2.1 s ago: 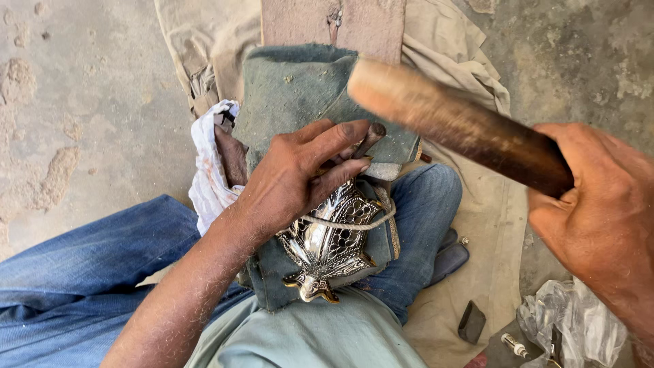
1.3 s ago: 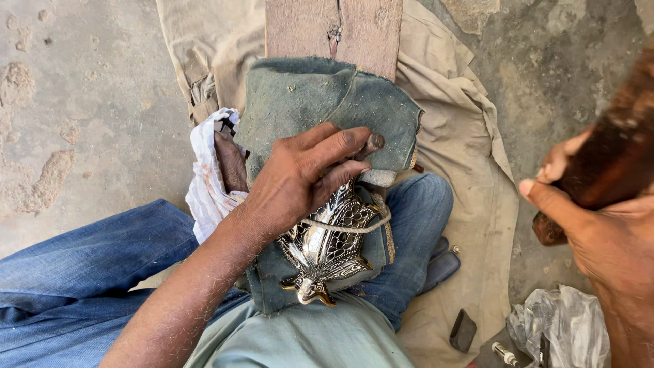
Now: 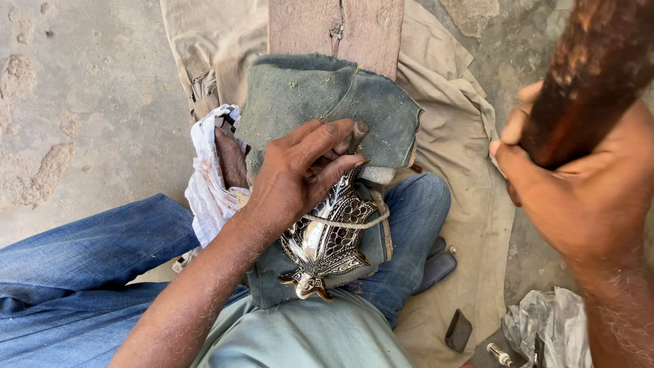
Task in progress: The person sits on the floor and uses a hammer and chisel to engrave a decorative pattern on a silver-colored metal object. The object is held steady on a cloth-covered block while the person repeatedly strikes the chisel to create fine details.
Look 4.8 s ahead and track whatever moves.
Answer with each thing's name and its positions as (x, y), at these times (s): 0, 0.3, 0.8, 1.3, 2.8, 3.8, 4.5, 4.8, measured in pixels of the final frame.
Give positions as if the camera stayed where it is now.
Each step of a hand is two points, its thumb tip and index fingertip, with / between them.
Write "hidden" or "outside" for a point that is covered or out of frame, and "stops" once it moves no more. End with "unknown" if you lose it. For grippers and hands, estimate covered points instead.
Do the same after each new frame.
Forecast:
wooden mallet stick: (588, 87) (442, 84) (556, 65) (548, 61) hidden (409, 281) (473, 240) (606, 246)
small steel chisel: (356, 138) (348, 134) (354, 133) (346, 134) hidden hidden (350, 163) (359, 170)
engraved silver vase: (326, 231) (326, 231) (326, 231) (326, 231) (338, 223) (332, 241) (318, 238) (318, 238)
left hand: (358, 167)/(354, 127) (354, 164)/(345, 127) (354, 170)/(350, 126) (352, 167)/(343, 127) (313, 301)/(336, 270) (317, 207)/(334, 187) (351, 184)/(352, 151) (353, 184)/(360, 152)
right hand: (496, 139)/(511, 105) (495, 135)/(497, 113) (500, 137)/(514, 94) (488, 120)/(491, 94) (394, 271)/(406, 241) (395, 273)/(410, 239) (440, 279)/(454, 235) (491, 289)/(531, 250)

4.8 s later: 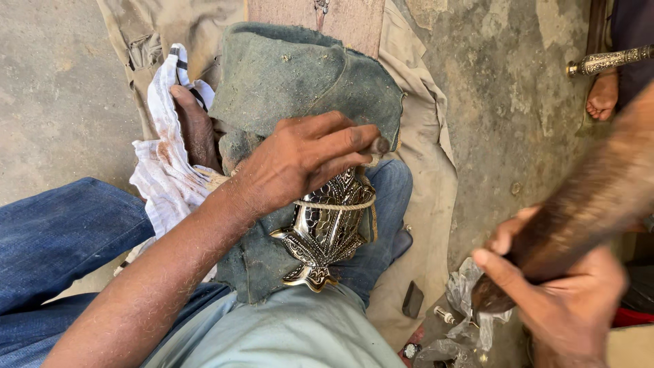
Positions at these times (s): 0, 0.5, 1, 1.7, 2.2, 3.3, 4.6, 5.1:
wooden mallet stick: (577, 210) (510, 180) (464, 198) (548, 179) (603, 198) (568, 141) (454, 174) (518, 203)
small steel chisel: (372, 149) (381, 147) (379, 151) (385, 150) (383, 142) (373, 139) (360, 141) (385, 137)
left hand: (363, 164)/(375, 130) (369, 167)/(389, 128) (372, 165)/(390, 129) (372, 166)/(390, 133) (370, 164)/(386, 126) (367, 162)/(377, 128) (366, 152)/(371, 124) (378, 159)/(388, 128)
right hand: (484, 256)/(516, 218) (493, 242)/(524, 218) (483, 246)/(509, 222) (477, 230)/(502, 217) (485, 210)/(506, 206) (511, 221)/(544, 201) (475, 235)/(496, 224) (448, 263)/(473, 238)

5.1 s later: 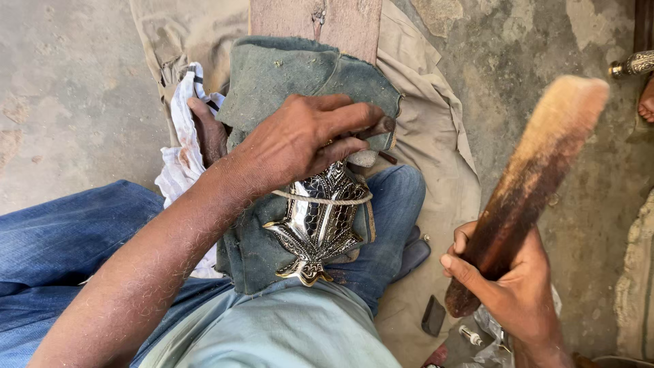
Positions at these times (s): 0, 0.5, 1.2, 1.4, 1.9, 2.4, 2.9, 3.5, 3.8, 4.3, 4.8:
wooden mallet stick: (523, 194) (460, 177) (465, 173) (469, 167) (478, 154) (454, 158) (535, 138) (554, 133) (455, 163) (604, 152) (475, 172)
small steel chisel: (374, 129) (381, 136) (380, 140) (380, 142) (382, 139) (382, 140) (381, 141) (377, 140) (376, 139) stops
right hand: (452, 258)/(478, 232) (465, 238)/(497, 206) (463, 224)/(495, 208) (460, 218)/(490, 198) (459, 212)/(487, 185) (461, 213)/(484, 196) (473, 198)/(504, 179) (461, 193)/(485, 180) (476, 206)/(496, 180) (496, 198)/(513, 192) (510, 204)/(525, 179)

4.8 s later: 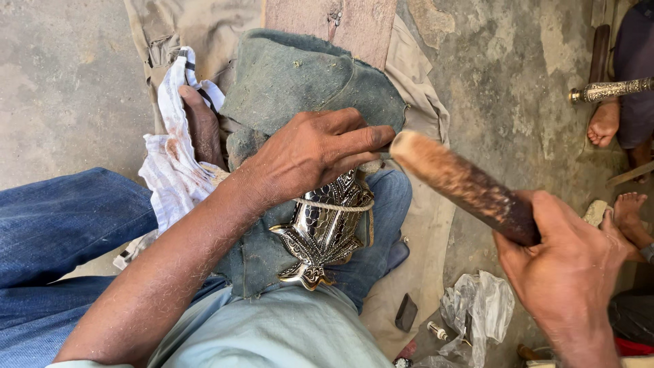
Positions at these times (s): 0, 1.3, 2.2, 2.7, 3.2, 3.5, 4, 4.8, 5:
wooden mallet stick: (468, 189) (480, 181) (471, 185) (610, 173) (575, 141) (609, 192) (609, 163) (509, 157) (481, 165)
small steel chisel: (383, 150) (382, 146) (371, 149) (367, 141) (365, 142) (376, 146) (369, 141) (372, 146) (374, 147)
left hand: (373, 163)/(390, 132) (372, 165)/(385, 133) (367, 162)/(380, 130) (367, 159)/(375, 128) (370, 159)/(377, 130) (367, 161)/(378, 132) (366, 160)/(374, 129) (368, 161)/(383, 131) (366, 162)/(381, 131)
right hand: (498, 222)/(514, 200) (498, 222)/(519, 205) (512, 231)/(533, 208) (508, 219)/(533, 209) (495, 203)/(525, 192) (513, 214)/(529, 197) (519, 206)/(542, 189) (519, 210)/(542, 177) (518, 211)/(530, 188)

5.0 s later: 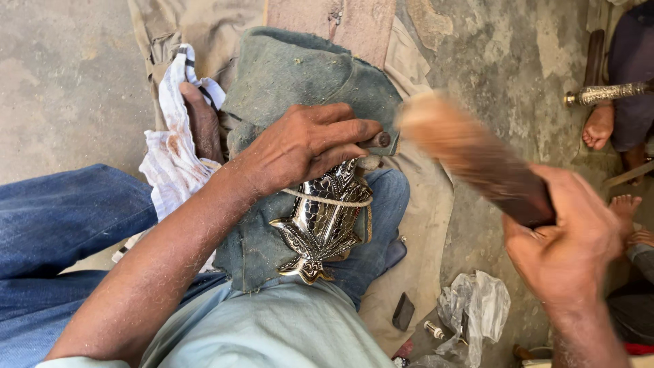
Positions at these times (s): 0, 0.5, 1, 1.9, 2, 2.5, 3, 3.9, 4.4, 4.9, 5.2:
wooden mallet stick: (478, 162) (470, 245) (480, 179) (417, 128) (495, 101) (505, 111) (496, 103) (503, 125) (447, 161) (459, 159) (460, 140)
small steel chisel: (372, 142) (263, 66) (344, 137) (357, 142) (358, 141) (360, 144) (359, 146) (356, 146) (357, 146) (359, 145) (352, 144)
left hand: (364, 156)/(379, 126) (285, 95)/(271, 62) (344, 161)/(352, 122) (353, 165)/(364, 125) (352, 166)/(366, 126) (349, 167)/(361, 128) stops
right hand: (514, 207)/(526, 185) (403, 251)/(423, 243) (425, 223)/(447, 209) (470, 173)/(462, 141) (461, 162)/(466, 132) (452, 157)/(467, 127) (449, 167)/(463, 140) (477, 195)/(484, 170) (486, 205)/(481, 177) (504, 165)/(507, 157) (485, 190)/(482, 165)

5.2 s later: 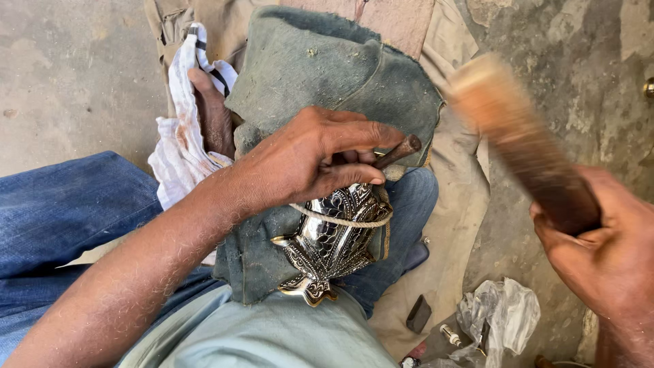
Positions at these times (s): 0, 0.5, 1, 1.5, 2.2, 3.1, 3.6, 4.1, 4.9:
wooden mallet stick: (529, 148) (545, 131) (597, 122) (616, 127) (631, 210) (539, 174) (538, 138) (545, 148) (433, 222)
small steel chisel: (395, 154) (396, 157) (397, 155) (400, 156) (398, 155) (388, 145) (396, 148) (401, 152) (384, 145)
left hand: (385, 183)/(412, 133) (379, 184)/(406, 139) (384, 182)/(410, 135) (386, 181)/(412, 136) (381, 178)/(407, 138) (385, 174)/(378, 148) (386, 176)/(398, 139) (389, 177)/(405, 138) (374, 174)/(394, 134)
right hand: (552, 214)/(554, 183) (543, 208)/(550, 181) (552, 209)/(566, 181) (540, 206)/(555, 176) (572, 196)/(593, 175) (456, 225)/(479, 207) (541, 213)/(570, 183) (535, 223)/(557, 198) (389, 250)/(407, 231)

